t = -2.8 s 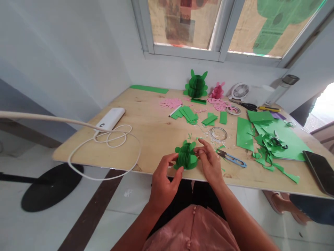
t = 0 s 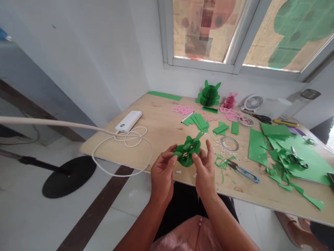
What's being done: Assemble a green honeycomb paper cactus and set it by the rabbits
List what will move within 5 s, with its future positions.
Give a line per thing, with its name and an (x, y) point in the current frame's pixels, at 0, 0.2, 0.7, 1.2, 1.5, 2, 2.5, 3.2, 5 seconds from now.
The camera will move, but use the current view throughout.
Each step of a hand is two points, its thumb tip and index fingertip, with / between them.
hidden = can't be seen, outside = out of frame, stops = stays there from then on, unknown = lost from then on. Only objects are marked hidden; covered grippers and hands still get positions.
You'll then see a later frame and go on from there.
small green honeycomb paper figure: (188, 151) (188, 150) (187, 149) (185, 148) (184, 149) (182, 151) (177, 153) (175, 152) (184, 154)
left hand: (178, 156)/(175, 156) (177, 156)/(175, 157) (177, 156)/(175, 156) (174, 153)/(171, 152) (173, 151)/(173, 151) (173, 155)/(176, 151) (171, 155)/(172, 147) (170, 156)/(174, 147) (178, 154)/(181, 152)
right hand: (195, 153)/(207, 140) (197, 152)/(206, 140) (196, 152)/(204, 141) (193, 154)/(205, 140) (190, 158)/(207, 142) (188, 164)/(206, 144) (202, 161)/(211, 145) (195, 160)/(202, 143) (197, 157)/(199, 141)

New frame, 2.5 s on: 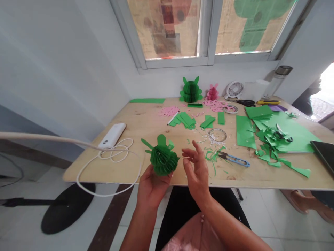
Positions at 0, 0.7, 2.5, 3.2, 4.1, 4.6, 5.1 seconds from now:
small green honeycomb paper figure: (163, 158) (159, 158) (169, 157) (177, 153) (178, 153) (179, 153) (172, 153)
left hand: (157, 161)/(156, 152) (157, 162)/(157, 153) (164, 158)/(165, 156) (163, 154)/(164, 158) (165, 162)/(165, 156) (169, 165)/(167, 151) (163, 159)/(165, 150)
right hand: (186, 160)/(193, 142) (180, 160)/(184, 142) (182, 156)/(182, 140) (186, 155)/(191, 141) (186, 156)/(191, 141) (186, 159)/(191, 142) (184, 159)/(190, 138)

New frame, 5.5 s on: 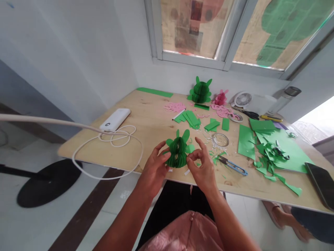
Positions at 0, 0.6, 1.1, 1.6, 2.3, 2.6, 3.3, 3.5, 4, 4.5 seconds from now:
small green honeycomb paper figure: (178, 151) (180, 150) (180, 150) (181, 149) (185, 145) (185, 145) (184, 144) (185, 145) (188, 145) (195, 143)
left hand: (171, 154)/(167, 142) (166, 165)/(166, 160) (186, 175)/(187, 175) (181, 172)/(181, 174) (181, 164)/(184, 155) (183, 158)/(183, 146) (181, 155)/(180, 145) (181, 155)/(180, 144) (182, 154)/(181, 143) (191, 159)/(193, 151)
right hand: (189, 159)/(196, 138) (188, 156)/(193, 140) (189, 156)/(193, 140) (190, 155)/(194, 139) (192, 151)/(192, 141) (189, 154)/(191, 140) (188, 154)/(186, 139) (189, 151)/(187, 139) (206, 150)/(206, 155) (233, 142)/(233, 150)

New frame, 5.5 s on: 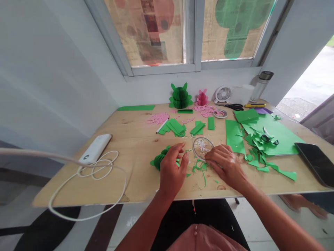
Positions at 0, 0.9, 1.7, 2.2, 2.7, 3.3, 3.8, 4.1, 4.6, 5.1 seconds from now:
thin white tape roll: (203, 148) (203, 173) (203, 210) (210, 185) (207, 146) stops
tiny piece of white tape: hidden hidden (195, 199) (168, 178) hidden hidden (185, 196) (186, 198) stops
left hand: (185, 154)/(186, 146) (197, 166)/(199, 165) (189, 197)/(194, 206) (166, 183)/(167, 179) (178, 185)/(180, 187) (187, 196)/(175, 166) (187, 199)/(173, 163) (184, 198)/(170, 163) (182, 195)/(171, 167) (182, 197)/(182, 172)
right hand: (207, 162)/(205, 163) (203, 171)/(199, 168) (201, 207)/(200, 210) (212, 174)/(210, 181) (216, 136)/(214, 133) (181, 191)/(176, 197) (187, 194)/(183, 200) (188, 194)/(185, 201) (193, 189)/(188, 193) (187, 197)/(185, 203)

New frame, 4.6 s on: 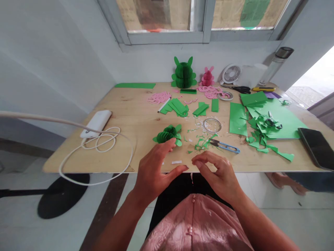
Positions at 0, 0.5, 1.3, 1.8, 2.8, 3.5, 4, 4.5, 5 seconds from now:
left hand: (185, 166)/(176, 140) (185, 168)/(188, 144) (185, 166)/(191, 142) (185, 167)/(192, 147) (187, 170)/(192, 149) (181, 167)/(175, 168) (181, 168)/(176, 166) (182, 169)/(178, 168) (184, 171)/(177, 169)
right hand: (196, 162)/(191, 165) (190, 168)/(187, 173) (191, 169)/(186, 172) (188, 169)/(184, 174) (189, 172)/(187, 177) (188, 167)/(185, 170) (187, 169)/(180, 173) (188, 170)/(183, 175) (186, 171)/(185, 177)

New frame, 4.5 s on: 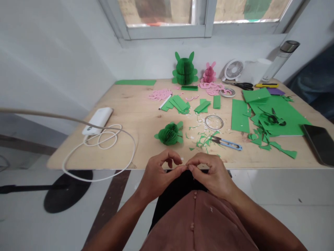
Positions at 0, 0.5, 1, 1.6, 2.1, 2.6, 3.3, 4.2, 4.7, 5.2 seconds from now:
tiny piece of white tape: (188, 167) (189, 169) (187, 169) (188, 171) (185, 171) (185, 172) (185, 171) (183, 173) stops
left hand: (184, 165)/(180, 165) (187, 168)/(180, 165) (185, 169)/(179, 162) (188, 170)/(179, 161) (186, 172)/(179, 156) (187, 175)/(181, 157) (185, 173)/(181, 153) (186, 175)/(183, 155) stops
right hand: (191, 166)/(186, 172) (189, 168)/(188, 173) (187, 169)/(187, 175) (188, 170)/(187, 176) (184, 173)/(185, 175) (184, 175)/(186, 176) (184, 175)/(186, 176) (185, 176)/(185, 178) stops

